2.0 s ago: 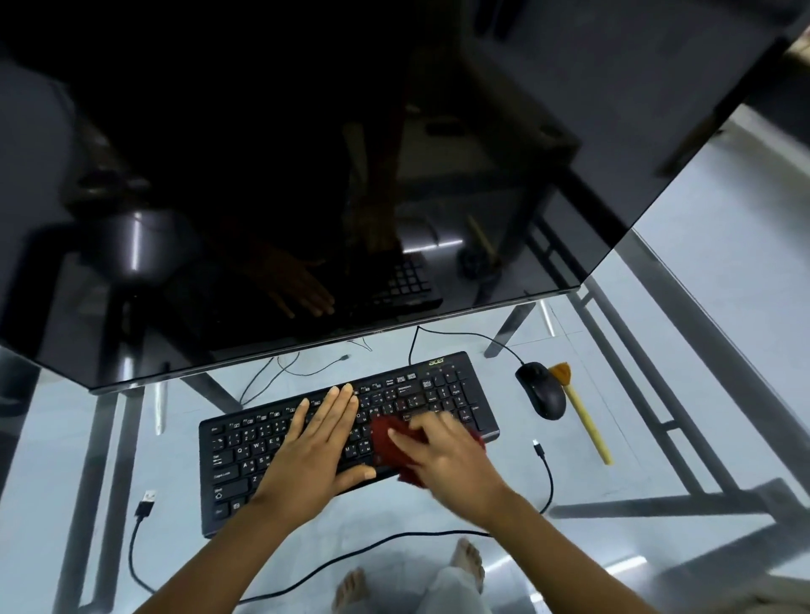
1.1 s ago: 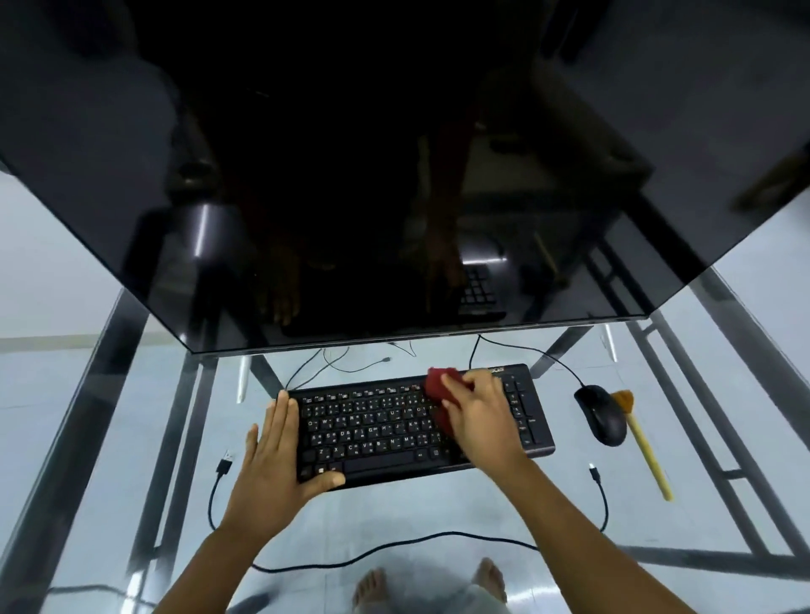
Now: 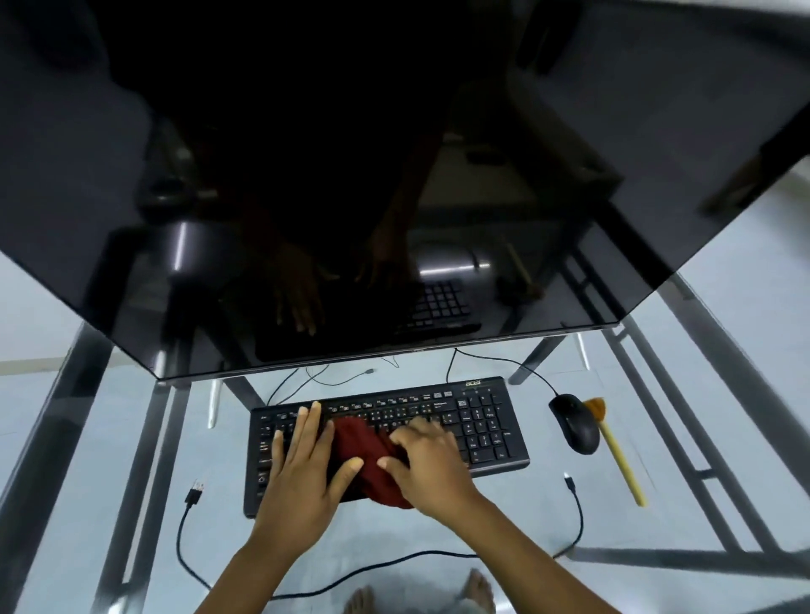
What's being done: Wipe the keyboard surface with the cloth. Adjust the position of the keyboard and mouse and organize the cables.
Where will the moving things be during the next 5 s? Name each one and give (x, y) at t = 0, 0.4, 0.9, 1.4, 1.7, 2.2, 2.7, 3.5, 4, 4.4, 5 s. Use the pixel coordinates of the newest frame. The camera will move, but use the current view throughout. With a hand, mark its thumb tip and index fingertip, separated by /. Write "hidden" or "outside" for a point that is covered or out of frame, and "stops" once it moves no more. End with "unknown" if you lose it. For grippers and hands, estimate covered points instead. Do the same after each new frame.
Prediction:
red cloth: (368, 458) (560, 412) (740, 431) (675, 433) (676, 430) (663, 434) stops
black keyboard: (386, 437) (386, 437) (386, 437) (386, 437) (386, 437) (390, 442) (390, 442) (374, 393) (370, 388) stops
black computer mouse: (575, 423) (575, 423) (575, 423) (575, 423) (575, 423) (575, 423) (575, 423) (575, 423) (575, 423) (575, 423) (560, 401)
left hand: (355, 458)/(333, 414) (540, 396)/(539, 388) (719, 407)/(708, 401) (689, 446)/(651, 403) (683, 434)/(654, 389) (405, 418)/(370, 379) (298, 459)/(253, 421) (295, 447)/(255, 420) (292, 435)/(256, 407) (286, 434)/(251, 409) (327, 430)/(281, 404)
right hand: (378, 455)/(390, 443) (564, 379)/(565, 376) (745, 399)/(740, 404) (669, 446)/(673, 421) (673, 427)/(675, 405) (500, 412)/(498, 389) (479, 450)/(506, 414) (464, 419)/(479, 382) (460, 409)/(476, 373) (457, 406)/(471, 373) (524, 396)/(536, 368)

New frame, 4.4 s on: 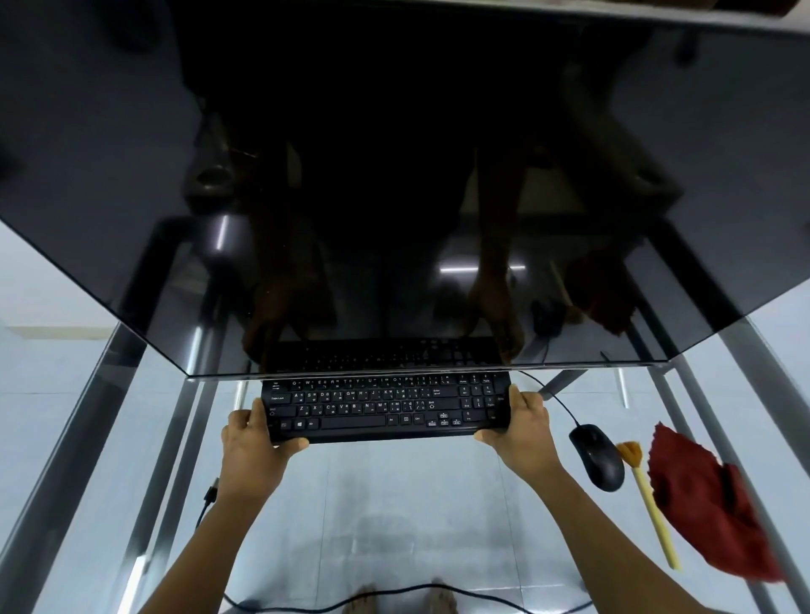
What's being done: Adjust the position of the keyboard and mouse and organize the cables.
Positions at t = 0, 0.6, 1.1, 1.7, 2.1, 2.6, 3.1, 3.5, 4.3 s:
black computer mouse: (597, 457) (589, 437) (582, 420) (587, 387) (591, 394) stops
black USB cable: (399, 590) (399, 590) (399, 590) (399, 590) (399, 590) (397, 578) (388, 565) (532, 491) (657, 412)
left hand: (304, 442)/(273, 413) (345, 445)/(302, 412) (457, 444)/(434, 415) (454, 448)/(435, 410) (389, 438)/(371, 407) (237, 524)/(218, 522) (315, 365)/(298, 363) (487, 381)/(486, 458) (622, 340)/(582, 463)
right hand: (480, 433)/(497, 399) (552, 431)/(569, 402) (585, 440)/(595, 414) (584, 396)/(602, 376) (502, 450)/(502, 417) (310, 458)/(297, 429) (312, 454)/(310, 455) (518, 365)/(510, 386) (795, 218)/(707, 251)

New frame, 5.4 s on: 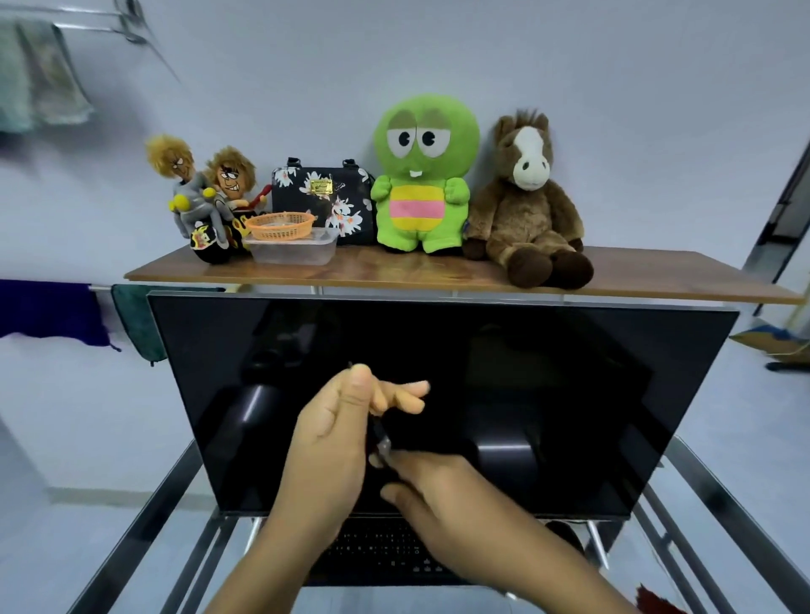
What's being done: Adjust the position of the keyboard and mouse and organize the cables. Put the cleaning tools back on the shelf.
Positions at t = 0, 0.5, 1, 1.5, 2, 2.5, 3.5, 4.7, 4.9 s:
red cloth: (656, 603) (656, 603) (656, 603) (656, 603) (656, 603) (656, 603) outside outside outside
black USB cable: (378, 437) (440, 474) (425, 462) (454, 485) (507, 518) (538, 556) (522, 540) (529, 545) (529, 545)
left hand: (360, 366)/(381, 416) (419, 419)/(416, 529) (408, 416)/(411, 497) (445, 453)/(460, 474) (485, 503)/(501, 512) (519, 563)/(523, 559) (544, 572)/(543, 563) outside outside
right hand: (378, 481)/(365, 465) (423, 438)/(415, 443) (434, 476)/(421, 479) (471, 458)/(458, 482) (523, 517)/(506, 508) (564, 562)/(560, 558) (656, 594)/(647, 576) outside outside

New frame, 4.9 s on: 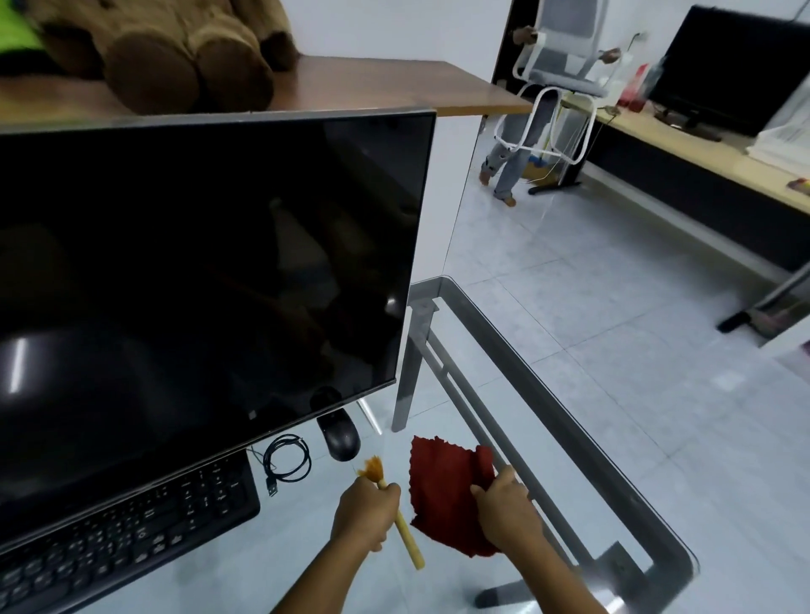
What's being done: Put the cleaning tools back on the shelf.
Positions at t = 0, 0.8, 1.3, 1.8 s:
red cloth: (452, 495) (557, 197) outside (381, 25)
small yellow brush: (396, 513) (535, 257) (399, 1) (328, 86)
left hand: (391, 486)/(389, 501) (527, 228)/(526, 244) outside (314, 50)/(316, 82)
right hand: (475, 484)/(497, 477) (556, 166)/(559, 171) outside (379, 3)/(385, 2)

